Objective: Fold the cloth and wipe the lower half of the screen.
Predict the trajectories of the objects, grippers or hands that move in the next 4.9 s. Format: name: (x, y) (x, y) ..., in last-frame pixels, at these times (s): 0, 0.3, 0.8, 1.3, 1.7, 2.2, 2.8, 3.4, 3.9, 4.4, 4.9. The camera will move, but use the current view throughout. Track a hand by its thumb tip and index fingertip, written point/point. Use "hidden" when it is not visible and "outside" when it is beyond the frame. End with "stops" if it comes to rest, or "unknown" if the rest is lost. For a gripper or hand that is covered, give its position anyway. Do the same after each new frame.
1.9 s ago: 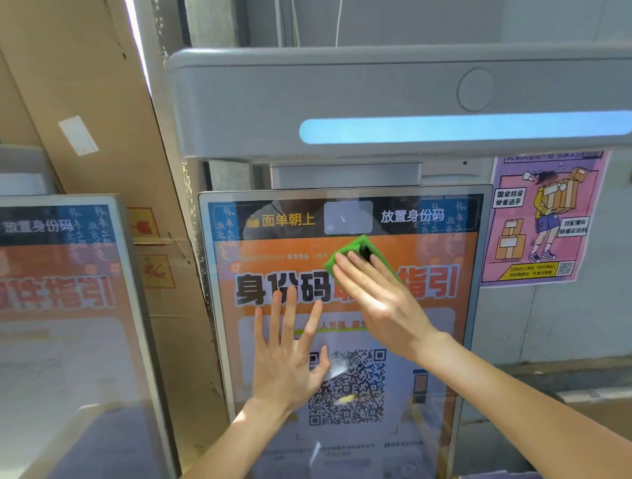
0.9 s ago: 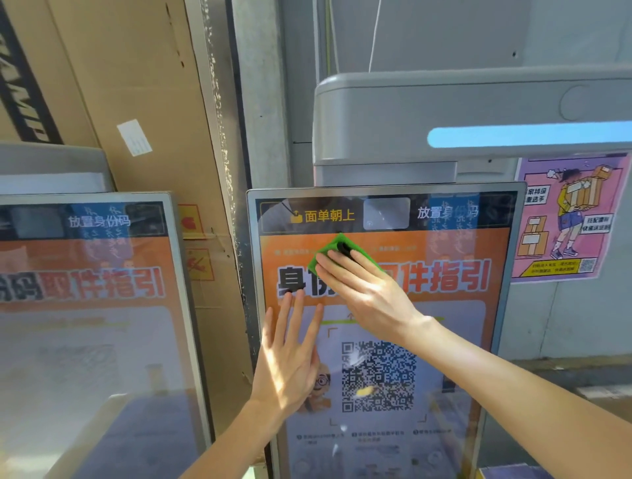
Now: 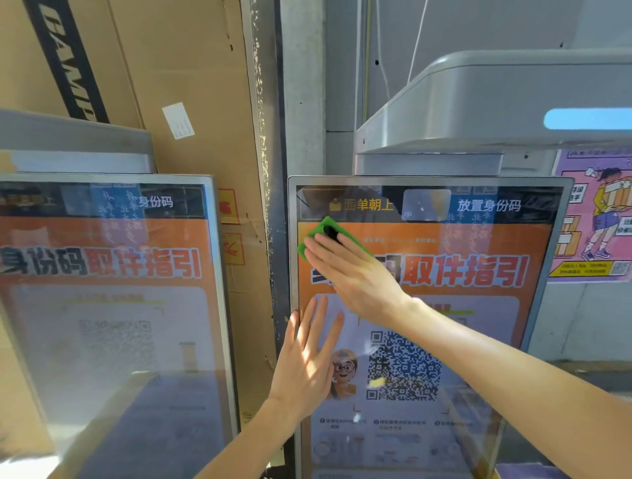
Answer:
green cleaning cloth: (330, 238) (307, 207) (323, 241) (360, 242) (377, 246) (410, 239) (437, 254) (458, 278) (485, 273) (526, 255) (508, 307)
left hand: (324, 351)/(332, 312) (316, 369)/(326, 324) (308, 380)/(320, 332) (320, 379)/(323, 334) (343, 378)/(321, 333) (345, 369)/(325, 338) (388, 365)/(367, 323) (393, 366)/(379, 321) stops
right hand: (345, 266)/(313, 243) (323, 231)/(293, 211) (341, 266)/(307, 246) (375, 268)/(344, 246) (390, 269)/(362, 250) (418, 265)/(396, 241) (442, 277)/(421, 256) (470, 300)/(445, 284) (494, 297)/(476, 275) (524, 281)/(519, 251) (513, 336)/(502, 311)

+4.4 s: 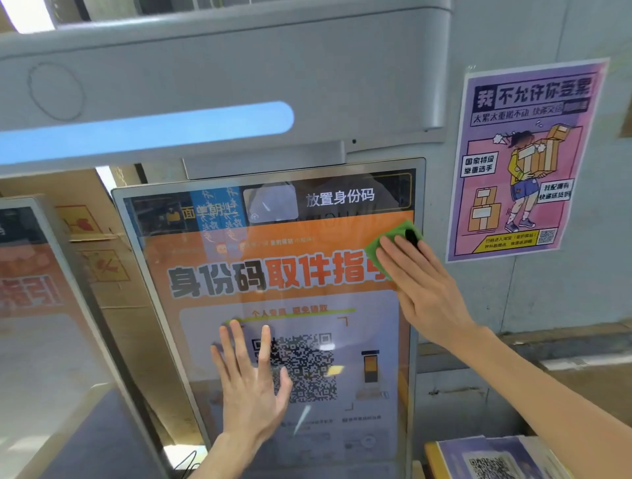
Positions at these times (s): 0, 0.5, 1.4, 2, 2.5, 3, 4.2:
green cleaning cloth: (397, 244) (393, 299) (357, 316) (336, 302) (313, 297) (291, 300) (230, 330)
left hand: (281, 368)/(263, 326) (282, 368)/(261, 326) (282, 369)/(262, 327) (267, 376)/(258, 334) (253, 382)/(256, 338) (226, 384)/(225, 337) (197, 399)/(188, 345)
right hand: (400, 272)/(386, 242) (403, 327)/(379, 306) (372, 339)/(340, 325) (346, 326)/(319, 306) (321, 321)/(296, 302) (306, 324)/(273, 303) (244, 348)/(212, 336)

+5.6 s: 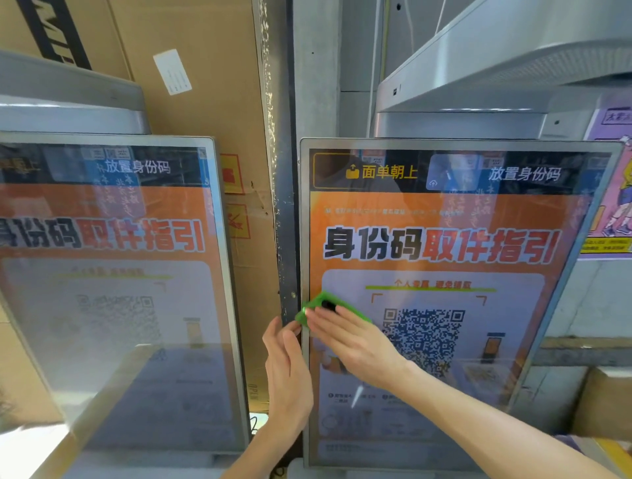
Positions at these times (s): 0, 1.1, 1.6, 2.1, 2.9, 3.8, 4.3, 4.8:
green cleaning cloth: (329, 308) (379, 335) (403, 331) (432, 329) (460, 337) (495, 336) (503, 332) (489, 367)
left hand: (288, 332)/(285, 313) (341, 360)/(310, 325) (357, 370)/(328, 330) (377, 377)/(360, 326) (415, 379)/(411, 330) (439, 372)/(411, 327) (438, 367)/(410, 326) (430, 370)/(409, 329)
right hand: (333, 332)/(314, 313) (395, 356)/(369, 344) (420, 350)/(390, 337) (452, 348)/(417, 335) (479, 359)/(449, 346) (511, 355)/(489, 340) (515, 357)/(494, 336) (502, 383)/(480, 372)

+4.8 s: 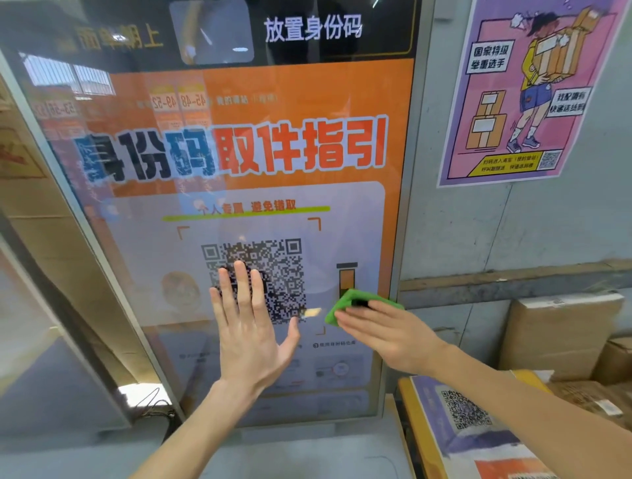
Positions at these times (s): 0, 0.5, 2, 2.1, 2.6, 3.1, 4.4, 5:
green cleaning cloth: (357, 305) (319, 311) (252, 306) (239, 267) (213, 280) (171, 264) (197, 346) (208, 320)
left hand: (290, 316)/(250, 270) (262, 319)/(248, 275) (177, 350)/(167, 305) (176, 350)/(164, 305) (167, 353)/(156, 307) (159, 363)/(122, 313) (137, 380)/(123, 345) (186, 387)/(157, 349)
right hand: (375, 322)/(343, 312) (333, 328)/(303, 318) (266, 323)/(239, 311) (256, 291)/(227, 272) (233, 301)/(202, 283) (191, 288)/(156, 266) (209, 363)/(182, 350) (223, 338)/(195, 325)

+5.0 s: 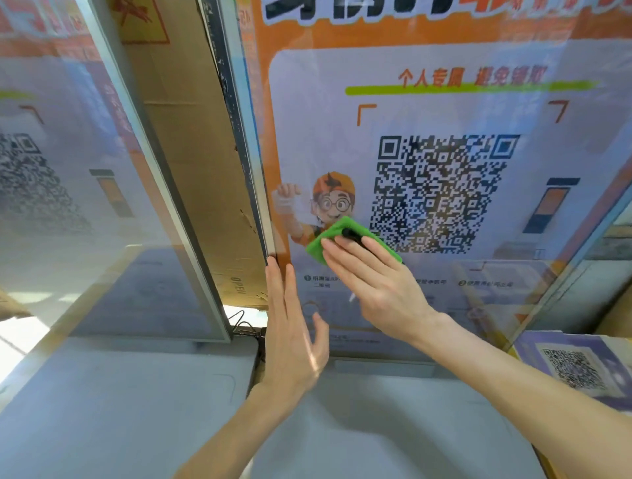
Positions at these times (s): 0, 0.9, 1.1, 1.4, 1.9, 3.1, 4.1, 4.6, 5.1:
green cleaning cloth: (348, 239) (407, 251) (395, 269) (445, 255) (460, 245) (465, 294) (526, 262) (506, 288) (493, 306)
left hand: (312, 310)/(286, 266) (349, 320)/(332, 277) (351, 319)/(332, 275) (385, 323)/(376, 278) (396, 318)/(384, 275) (420, 325)/(415, 279) (444, 332)/(448, 281) (420, 350)/(425, 299) (411, 357)/(414, 310)
right hand: (365, 262)/(332, 244) (425, 274)/(393, 251) (409, 289)/(381, 272) (465, 277)/(431, 255) (472, 269)/(447, 246) (480, 311)/(452, 295) (538, 282)/(517, 263) (524, 309)/(498, 288) (514, 323)/(482, 305)

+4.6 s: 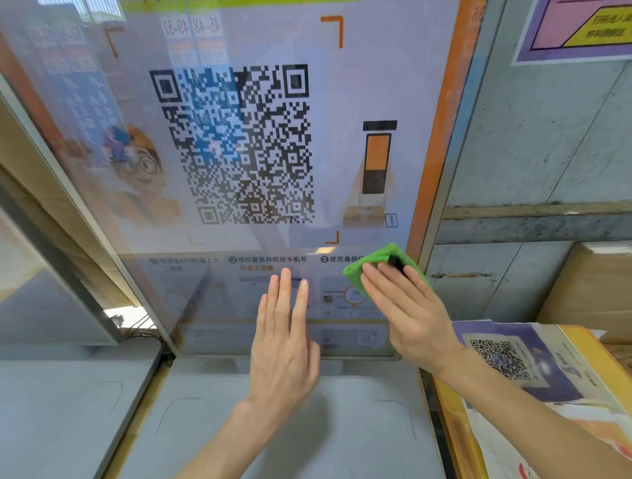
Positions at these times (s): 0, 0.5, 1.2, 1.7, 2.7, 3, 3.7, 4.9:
green cleaning cloth: (383, 266) (378, 287) (325, 291) (305, 319) (264, 320) (240, 268) (225, 321) (182, 341)
left hand: (300, 341)/(297, 281) (295, 350)/(292, 296) (259, 349)/(257, 296) (250, 352)/(252, 301) (214, 357)/(205, 305) (193, 359)/(184, 309) (181, 358)/(165, 310) (157, 363)/(176, 348)
right hand: (404, 289)/(371, 265) (400, 306)/(365, 287) (337, 310)/(310, 295) (315, 335)/(293, 323) (275, 334)/(252, 321) (256, 289)/(229, 271) (234, 337)/(210, 322) (189, 353)/(170, 339)

